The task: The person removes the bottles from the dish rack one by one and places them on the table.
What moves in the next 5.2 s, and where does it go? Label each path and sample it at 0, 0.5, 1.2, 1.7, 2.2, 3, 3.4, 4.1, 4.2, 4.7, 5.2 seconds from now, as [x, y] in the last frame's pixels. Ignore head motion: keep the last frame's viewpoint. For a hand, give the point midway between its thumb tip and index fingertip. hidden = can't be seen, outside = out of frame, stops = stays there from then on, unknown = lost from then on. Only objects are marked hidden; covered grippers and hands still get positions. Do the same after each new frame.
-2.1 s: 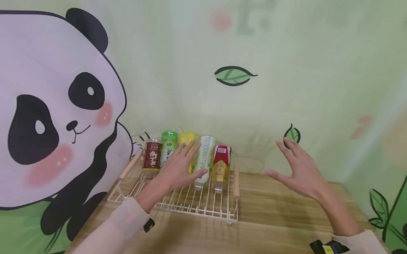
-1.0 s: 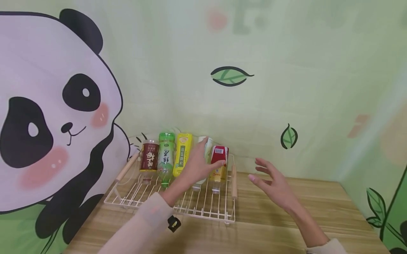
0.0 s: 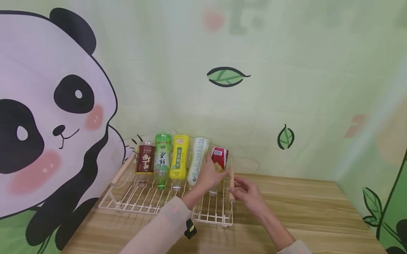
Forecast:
red and gold label tea bottle: [218, 165] [221, 166] [220, 167] [220, 167] [221, 166] [220, 165] [224, 159] [233, 168] [233, 169] [233, 175] [234, 174]
left hand: [215, 158] [216, 163] [215, 163] [214, 164] [214, 167] [215, 165] [219, 162] [223, 166] [224, 167] [226, 170] [228, 168]
right hand: [227, 179] [227, 179] [226, 178] [226, 178] [226, 180] [229, 180] [240, 173] [239, 164] [237, 166] [232, 172] [232, 169]

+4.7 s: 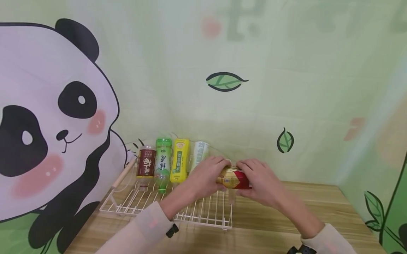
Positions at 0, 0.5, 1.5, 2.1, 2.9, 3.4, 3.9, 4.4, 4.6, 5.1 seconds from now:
red and gold label tea bottle: [232, 178] [232, 176] [261, 163] [293, 161] [329, 171] [345, 184] [351, 194] [345, 200] [344, 200] [342, 201]
left hand: [225, 173] [227, 171] [218, 166] [223, 174] [201, 155] [197, 157] [197, 158] [197, 160] stops
right hand: [231, 175] [231, 173] [262, 163] [287, 163] [317, 166] [333, 177] [340, 185] [335, 192] [332, 192] [331, 195]

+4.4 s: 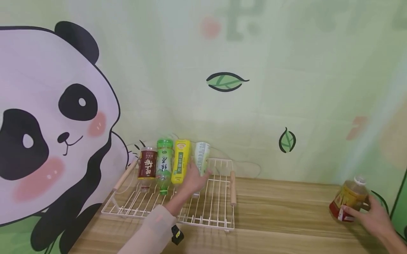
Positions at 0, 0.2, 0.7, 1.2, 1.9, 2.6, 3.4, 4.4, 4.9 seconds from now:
white and pale green bottle: [201, 165] [201, 165] [203, 163] [206, 166] [206, 166] [217, 167] [222, 183] [223, 187] [228, 187]
left hand: [198, 161] [199, 162] [201, 162] [202, 169] [203, 169] [212, 168] [221, 175] [223, 177] [220, 175]
right hand: [338, 191] [335, 192] [334, 194] [341, 190] [344, 198] [293, 169] [228, 174] [229, 178] [234, 175]

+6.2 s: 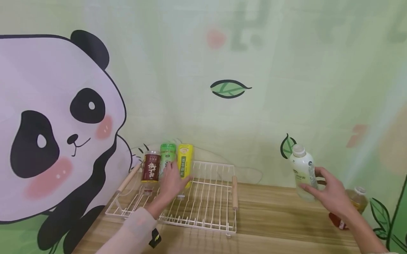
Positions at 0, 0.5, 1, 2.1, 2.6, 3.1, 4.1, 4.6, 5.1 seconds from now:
white and pale green bottle: [304, 174] [314, 180] [317, 185] [321, 197] [323, 198] [323, 199] [329, 199] stops
yellow bottle: [184, 169] [184, 169] [184, 169] [187, 168] [188, 168] [188, 167] [196, 168] [213, 170] [233, 176]
left hand: [184, 164] [185, 165] [185, 166] [186, 169] [187, 171] [188, 171] [193, 169] [206, 171] [221, 174]
right hand: [294, 173] [303, 177] [307, 182] [309, 194] [311, 194] [310, 196] [327, 177] [299, 169] [252, 170]

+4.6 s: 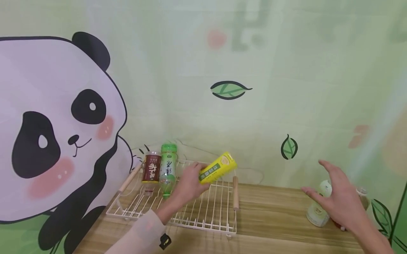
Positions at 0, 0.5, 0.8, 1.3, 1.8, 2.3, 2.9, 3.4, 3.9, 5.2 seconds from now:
yellow bottle: [213, 171] [232, 176] [233, 180] [234, 184] [233, 185] [234, 185] [248, 173] [270, 170] [287, 178] [296, 195]
left hand: [206, 171] [221, 175] [224, 177] [226, 180] [226, 181] [226, 180] [196, 157] [177, 155] [168, 162] [170, 166]
right hand: [300, 170] [252, 171] [237, 175] [232, 179] [232, 181] [233, 181] [252, 173] [268, 171] [281, 176] [288, 191]

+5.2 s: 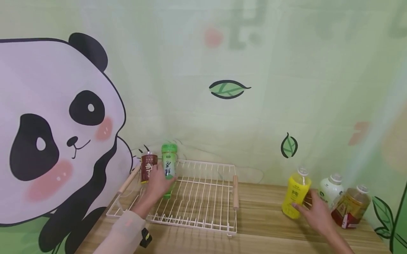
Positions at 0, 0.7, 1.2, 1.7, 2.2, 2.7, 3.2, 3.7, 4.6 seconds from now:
green tea bottle: [169, 169] [173, 168] [177, 169] [185, 169] [197, 171] [214, 178] [225, 188] [224, 194] [223, 197]
left hand: [170, 166] [172, 168] [176, 171] [183, 169] [197, 169] [211, 174] [220, 180] [223, 186] [222, 189]
right hand: [289, 190] [290, 194] [290, 197] [295, 200] [290, 188] [262, 180] [232, 179] [228, 186] [227, 189]

